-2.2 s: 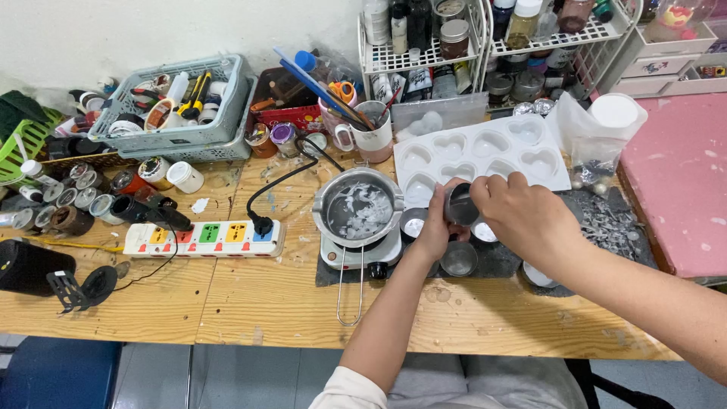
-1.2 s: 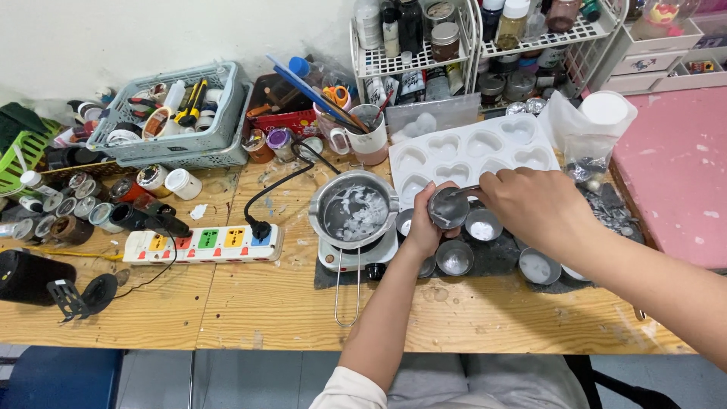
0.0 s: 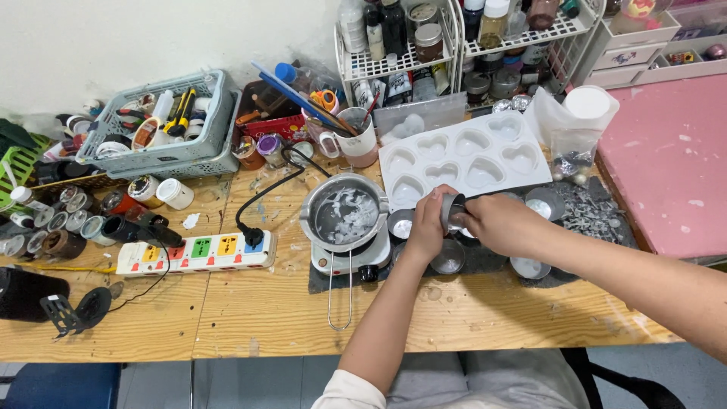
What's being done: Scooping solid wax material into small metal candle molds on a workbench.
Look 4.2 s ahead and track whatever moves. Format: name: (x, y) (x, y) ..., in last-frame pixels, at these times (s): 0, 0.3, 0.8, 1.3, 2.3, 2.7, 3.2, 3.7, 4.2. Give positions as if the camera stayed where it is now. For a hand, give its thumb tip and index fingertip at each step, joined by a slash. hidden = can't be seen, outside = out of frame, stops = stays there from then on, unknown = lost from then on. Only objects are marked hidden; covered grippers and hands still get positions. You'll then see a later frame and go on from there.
metal spoon: (461, 215) (447, 207) (369, 186) (383, 178) (459, 213) (469, 210) (514, 249) (508, 248) (435, 201)
left hand: (436, 190)/(458, 201) (416, 185)/(445, 190) (433, 190)/(447, 198) (433, 187)/(451, 191) (444, 191)/(473, 214) (447, 191)/(472, 213) (447, 192)/(473, 211) (430, 190)/(461, 203) (424, 189)/(445, 194)
right hand: (466, 214)/(474, 217) (449, 210)/(466, 236) (364, 202)/(392, 190) (395, 180)/(410, 170) (487, 224)/(488, 220) (494, 233)/(482, 222) (462, 230)/(477, 237) (456, 225)/(461, 242) (408, 187)/(423, 216)

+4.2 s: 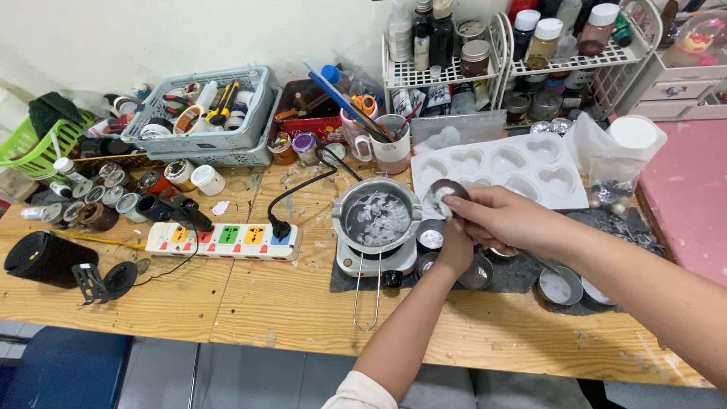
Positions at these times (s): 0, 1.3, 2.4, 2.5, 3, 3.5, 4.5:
small metal candle mold cup: hidden (484, 222) (499, 240) (498, 239) (499, 237) (470, 218) (479, 225)
metal spoon: (477, 216) (502, 190) (513, 228) (511, 226) (557, 290) (530, 252) (473, 192)
left hand: (459, 204)/(479, 211) (464, 199)/(502, 216) (489, 207)/(512, 235) (488, 207)/(511, 234) (490, 210)/(512, 231) (445, 200)/(477, 206) (463, 198)/(495, 218)
right hand: (451, 199)/(462, 230) (509, 201)/(519, 178) (532, 252)/(520, 241) (532, 254)/(521, 242) (504, 245)/(512, 260) (485, 221)/(490, 249) (476, 205)/(481, 177)

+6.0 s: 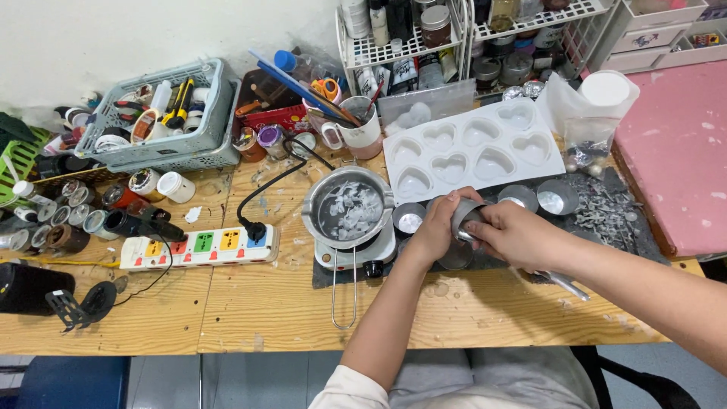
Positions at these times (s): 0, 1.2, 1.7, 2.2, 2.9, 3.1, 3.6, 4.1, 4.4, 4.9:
small metal candle mold cup: (467, 219) hidden (445, 207) (458, 213) (463, 220) (467, 220) (461, 215) (456, 212) (453, 210) (448, 207)
metal spoon: (529, 261) (361, 192) (428, 178) (459, 214) (520, 248) (528, 264) (524, 255) (370, 185) (362, 190) (454, 206)
left hand: (456, 190)/(481, 209) (442, 194)/(451, 184) (420, 186)/(459, 194) (450, 185)/(458, 224) (452, 187)/(477, 212) (454, 189)/(477, 215) (440, 192)/(473, 201) (425, 186)/(440, 178) (433, 187)/(445, 195) (424, 184)/(461, 194)
right hand: (466, 228)/(478, 249) (366, 221)/(387, 184) (439, 184)/(450, 168) (498, 214)/(489, 202) (471, 228)/(485, 233) (467, 228)/(480, 235) (468, 214)/(473, 237) (364, 198)/(392, 189) (356, 214)/(382, 182) (479, 213)/(484, 197)

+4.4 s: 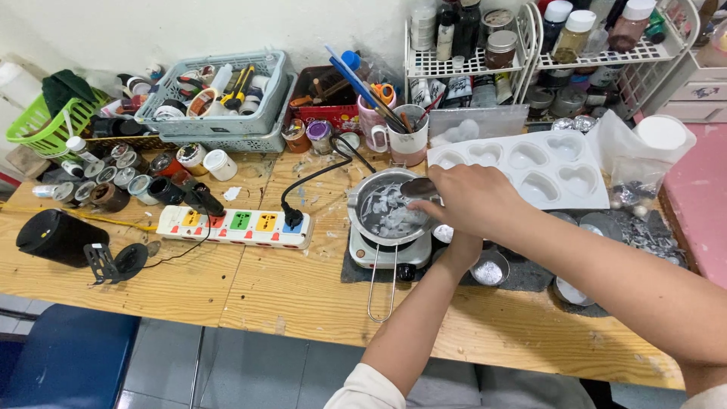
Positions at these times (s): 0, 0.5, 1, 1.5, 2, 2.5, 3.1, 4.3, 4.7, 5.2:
small metal candle mold cup: (506, 223) (501, 219) (507, 240) (520, 246) (518, 231) (497, 200) hidden (501, 222) (504, 223) (496, 229)
metal spoon: (423, 189) (517, 216) (514, 235) (529, 247) (575, 280) (530, 241) (434, 191) (537, 208) (543, 220) (519, 225)
left hand: (483, 200)/(493, 210) (480, 194)/(516, 209) (504, 207)/(507, 243) (515, 215)/(517, 245) (505, 198)/(529, 234) (491, 215)/(473, 193) (493, 202)/(501, 189) (480, 195)/(517, 210) (487, 196)/(502, 234) (479, 204)/(487, 212)
right hand: (414, 210)/(442, 184) (543, 225)/(549, 212) (549, 250)/(547, 241) (527, 257)/(534, 259) (518, 244)/(520, 261) (495, 212)/(497, 238) (429, 211)/(466, 189) (528, 226)/(532, 212) (554, 231)/(560, 213) (547, 243)/(532, 217)

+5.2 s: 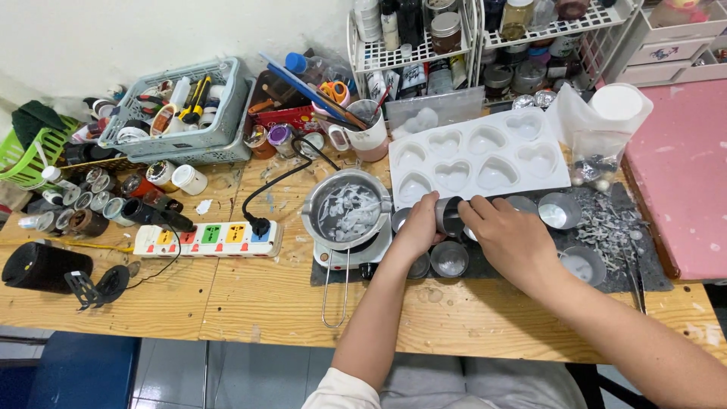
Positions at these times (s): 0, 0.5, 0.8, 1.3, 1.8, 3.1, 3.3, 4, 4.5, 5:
small metal candle mold cup: (450, 215) (453, 222) (458, 225) (459, 220) (422, 200) hidden hidden (455, 208) (502, 224) (516, 254)
metal spoon: (457, 214) (463, 216) (466, 217) (519, 260) (461, 231) (358, 191) (372, 186) (430, 165) (537, 218) (547, 245)
left hand: (429, 192)/(442, 199) (441, 200)/(446, 206) (446, 197)/(454, 216) (442, 190)/(466, 213) (439, 197)/(448, 199) (456, 201)/(454, 186) (457, 203)/(456, 188) (444, 198)/(449, 188) (480, 201)/(482, 214) (483, 269)/(488, 246)
right hand: (485, 230)/(467, 205) (483, 235)/(478, 228) (483, 238)/(477, 234) (461, 222)/(476, 247) (416, 199)/(429, 224) (357, 199)/(370, 176) (340, 210)/(365, 169) (425, 185)/(437, 162) (520, 220)/(529, 219) (530, 243)/(535, 238)

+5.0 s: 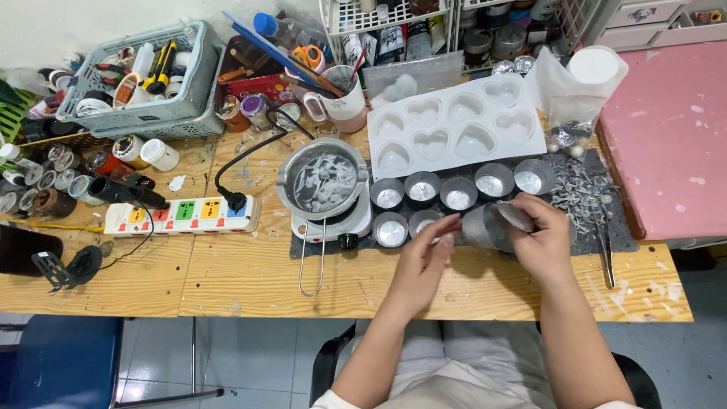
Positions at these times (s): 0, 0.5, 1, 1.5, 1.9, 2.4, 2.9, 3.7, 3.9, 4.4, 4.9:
small metal candle mold cup: (486, 226) (500, 222) (470, 221) (445, 196) (445, 196) (439, 195) (439, 198) (438, 198) (440, 200) (438, 198) (431, 195)
metal spoon: (516, 217) (509, 221) (503, 224) (481, 192) (472, 174) (454, 192) (457, 181) (453, 192) (454, 187) (450, 192) (485, 183)
left hand: (453, 240)/(459, 218) (485, 219)/(481, 204) (495, 235)/(466, 193) (463, 212)/(445, 178) (459, 208)/(440, 177) (455, 205)/(433, 177) (454, 207)/(435, 180) (452, 207)/(433, 180) (453, 210)/(435, 183) (449, 205)/(432, 182) (447, 206)/(428, 179)
right hand: (500, 216)/(505, 210) (494, 225)/(487, 221) (490, 232)/(487, 205) (487, 189)/(490, 180) (475, 169)/(483, 170) (455, 196)/(465, 194) (456, 181)/(464, 182) (453, 191)/(466, 192) (453, 185)/(460, 184) (448, 190)/(461, 193) (481, 179)/(485, 182)

